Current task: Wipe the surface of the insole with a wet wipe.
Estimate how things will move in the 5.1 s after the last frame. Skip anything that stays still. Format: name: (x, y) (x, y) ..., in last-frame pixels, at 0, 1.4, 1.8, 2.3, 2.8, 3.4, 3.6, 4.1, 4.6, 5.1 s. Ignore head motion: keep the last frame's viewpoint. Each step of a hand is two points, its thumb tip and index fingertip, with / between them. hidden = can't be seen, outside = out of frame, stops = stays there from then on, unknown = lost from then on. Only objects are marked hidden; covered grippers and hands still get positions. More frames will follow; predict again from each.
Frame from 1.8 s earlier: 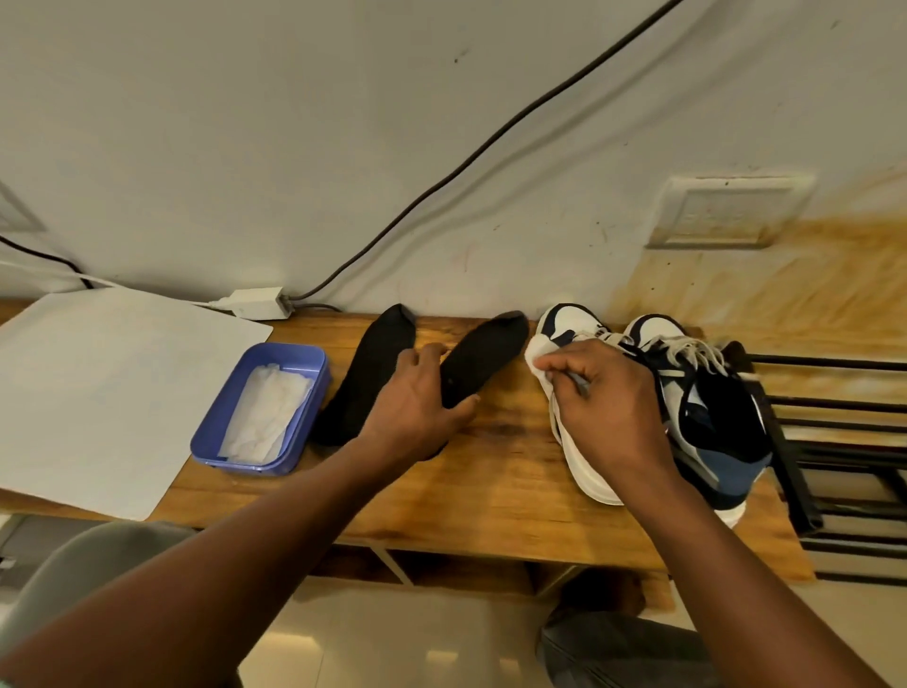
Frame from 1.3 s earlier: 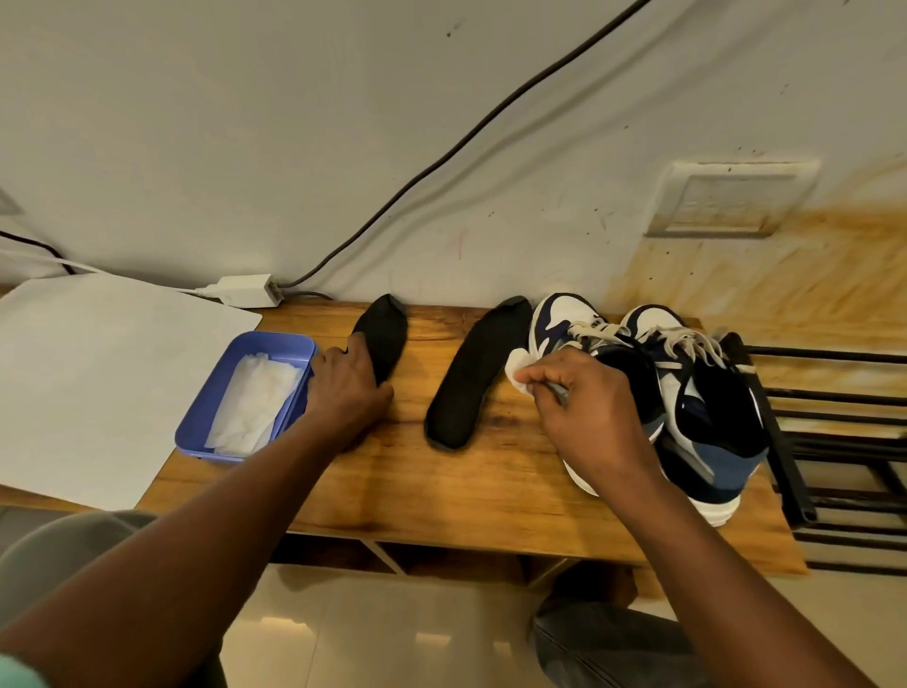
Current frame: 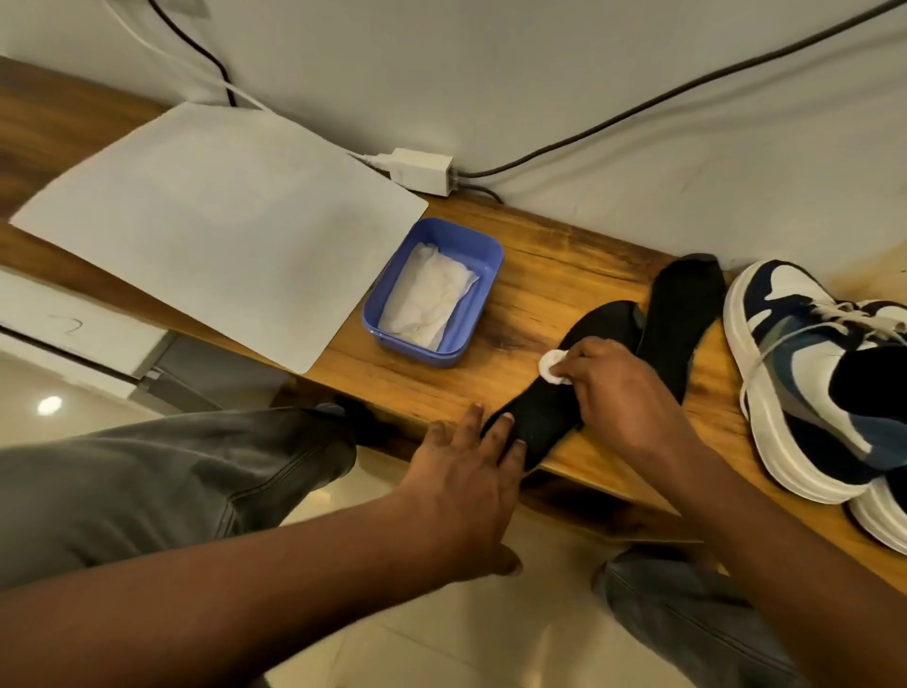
black insole: (558, 386) (565, 379) (567, 380) (570, 381) (573, 380) (565, 383) (569, 381) (576, 385) (581, 384) (545, 392)
crumpled white wet wipe: (554, 366) (545, 381) (535, 390) (521, 444) (509, 423) (572, 367) (522, 412) (560, 420) (627, 350) (534, 375)
left hand: (517, 552)/(529, 429) (506, 579)/(524, 449) (504, 586)/(521, 460) (508, 589)/(515, 479) (505, 593)/(513, 487) (503, 584)/(509, 485) (504, 582)/(506, 485) (521, 551)/(513, 480) (550, 452)/(564, 393) (533, 501)/(547, 428)
right hand: (580, 381)/(553, 366) (552, 392)/(538, 384) (549, 408)/(534, 401) (539, 457)/(522, 455) (534, 431)/(519, 425) (586, 383)/(571, 376) (544, 435)/(528, 425) (585, 437)/(564, 430) (637, 351)/(630, 337) (548, 386)/(533, 380)

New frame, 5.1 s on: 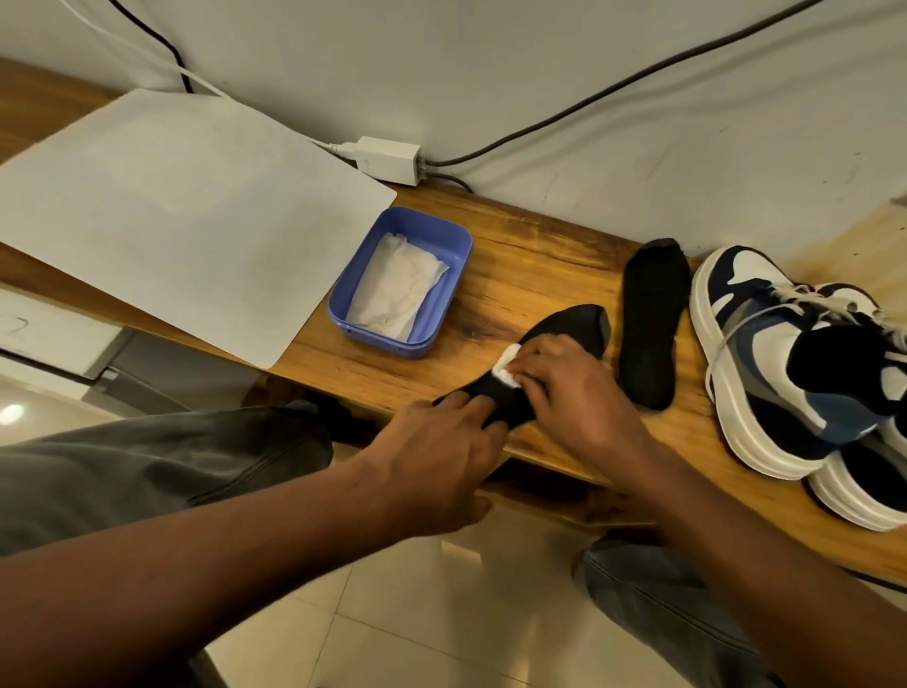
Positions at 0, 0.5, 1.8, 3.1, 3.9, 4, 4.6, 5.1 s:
crumpled white wet wipe: (507, 365) (495, 370) (524, 399) (545, 346) (571, 325) (534, 343) (546, 353) (593, 340)
right hand: (522, 375)/(507, 369) (524, 394)/(503, 381) (549, 420)/(526, 408) (552, 368)/(533, 357) (582, 342)/(565, 328) (555, 358)/(535, 346) (570, 374)/(548, 359) (612, 360)/(595, 345)

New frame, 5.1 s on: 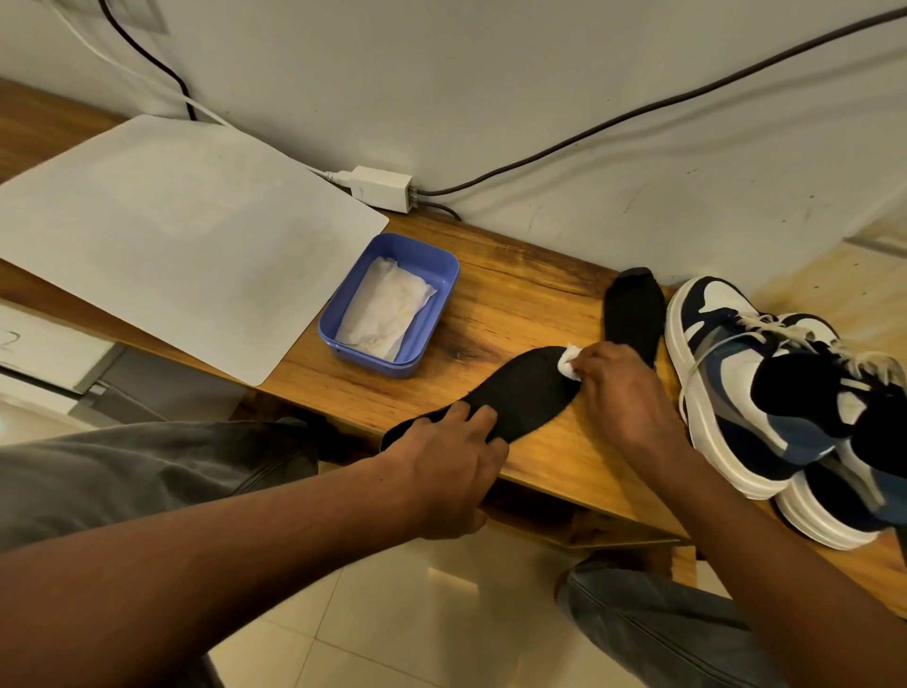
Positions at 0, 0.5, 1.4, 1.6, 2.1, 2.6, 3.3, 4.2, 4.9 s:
crumpled white wet wipe: (570, 362) (564, 370) (564, 364) (559, 372) (555, 359) (586, 350) (526, 386) (541, 379) (514, 405)
left hand: (491, 509)/(505, 443) (490, 510)/(506, 443) (488, 511)/(507, 442) (489, 511)/(507, 444) (490, 512)/(508, 442) (489, 511)/(508, 442) (490, 511)/(509, 442) (492, 502)/(510, 438) (466, 460)/(478, 393)
right hand: (587, 382)/(571, 367) (579, 388)/(564, 375) (577, 389)/(560, 373) (583, 391)/(565, 370) (579, 380)/(560, 360) (604, 357)/(589, 342) (539, 394)/(522, 384) (554, 384)/(537, 376) (532, 407)/(507, 395)

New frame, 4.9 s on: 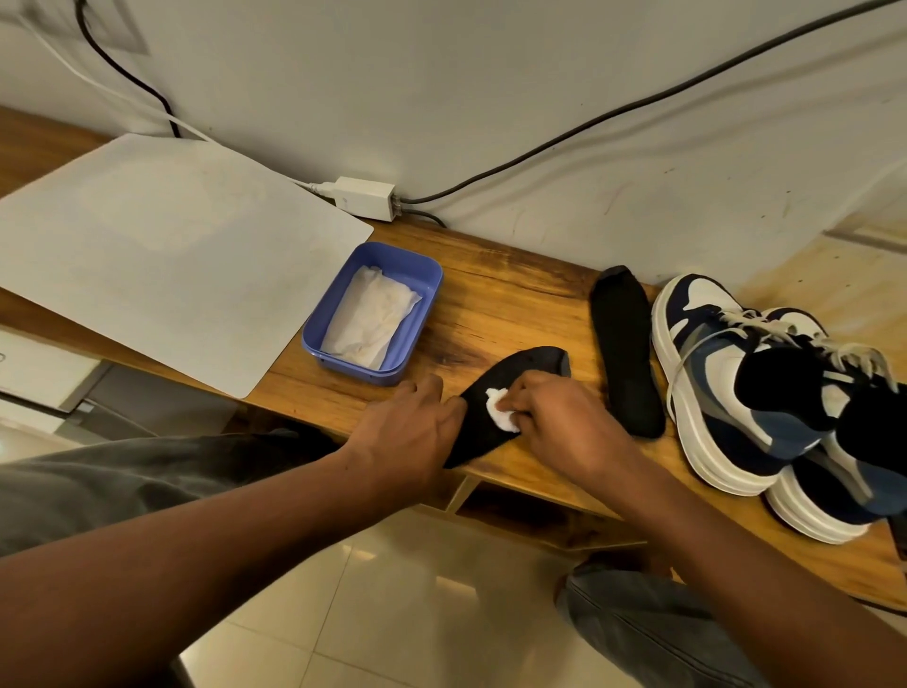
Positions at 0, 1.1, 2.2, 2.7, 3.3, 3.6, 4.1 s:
black insole: (479, 413) (503, 400) (491, 396) (496, 396) (491, 399) stops
crumpled white wet wipe: (500, 409) (543, 376) (474, 402) (479, 394) (479, 425) (489, 421) (434, 425)
left hand: (453, 465)/(464, 398) (502, 456)/(496, 387) (441, 561)/(436, 457) (446, 558)/(436, 467) (445, 558)/(434, 466) (442, 557)/(432, 466) (438, 559)/(432, 471)
right hand: (518, 411)/(494, 399) (561, 377)/(542, 363) (499, 410)/(471, 395) (510, 401)/(485, 382) (506, 427)/(480, 418) (500, 423)/(481, 419) (453, 433)/(436, 423)

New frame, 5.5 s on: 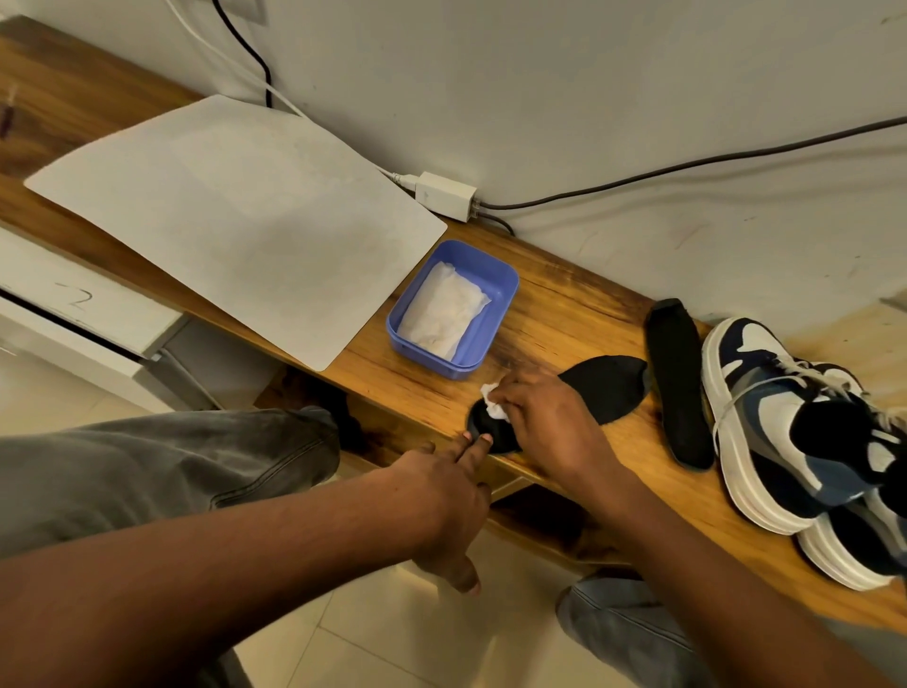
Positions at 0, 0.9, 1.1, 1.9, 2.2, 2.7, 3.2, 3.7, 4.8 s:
crumpled white wet wipe: (493, 400) (473, 418) (481, 440) (492, 413) (484, 416) (528, 405) (499, 450) (532, 419) (528, 416)
left hand: (473, 578)/(485, 483) (459, 543)/(473, 441) (462, 538)/(470, 444) (459, 543)/(469, 445) (457, 548)/(450, 471) (459, 548)/(444, 481) (462, 542)/(450, 474) (474, 521)/(509, 429) (458, 534)/(483, 431)
right hand: (498, 408)/(482, 403) (485, 425)/(467, 416) (494, 443)/(473, 442) (500, 420)/(483, 410) (492, 422)/(475, 414) (535, 405)/(522, 395) (517, 435)/(503, 428) (539, 417)/(524, 410) (535, 411)/(521, 403)

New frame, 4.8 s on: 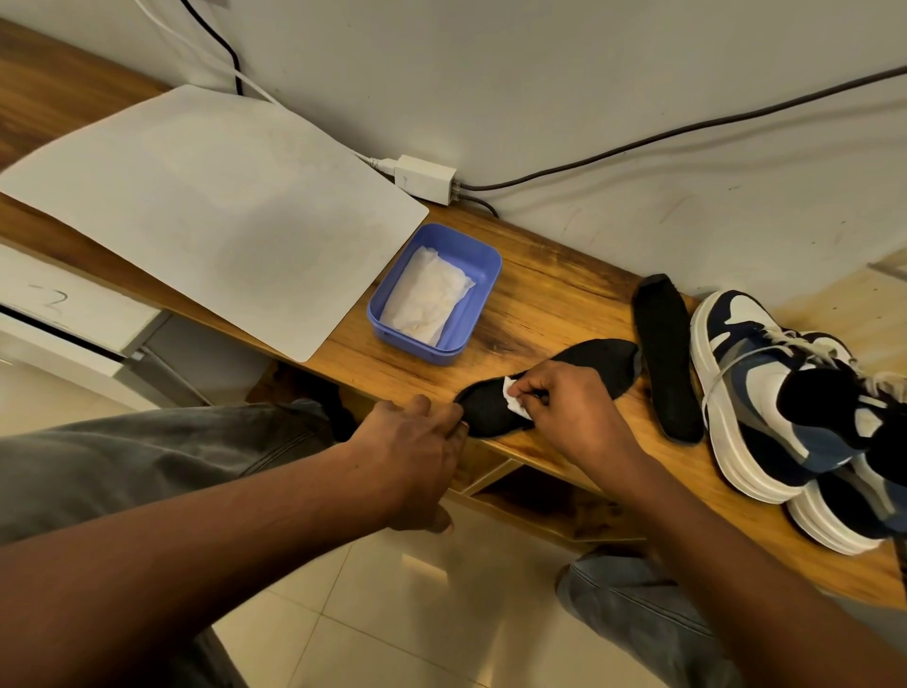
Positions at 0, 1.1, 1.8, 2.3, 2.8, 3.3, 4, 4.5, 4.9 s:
black insole: (547, 384) (545, 383) (546, 386) (550, 386) (555, 385) (546, 397) (525, 398) stops
crumpled white wet wipe: (516, 397) (478, 421) (562, 410) (565, 367) (595, 384) (658, 359) (599, 368) (609, 356) (571, 366)
left hand: (447, 517)/(471, 414) (446, 529)/(464, 427) (462, 516)/(466, 436) (515, 483)/(533, 414) (538, 470)/(530, 419) (539, 436)/(559, 380) (546, 472)/(567, 404) stops
right hand: (522, 393)/(508, 385) (488, 429)/(469, 424) (576, 398)/(557, 397) (579, 369)/(563, 359) (615, 389)/(597, 380) (670, 359)/(662, 347) (615, 372)/(599, 361) (626, 361)/(612, 349) (593, 379)/(574, 359)

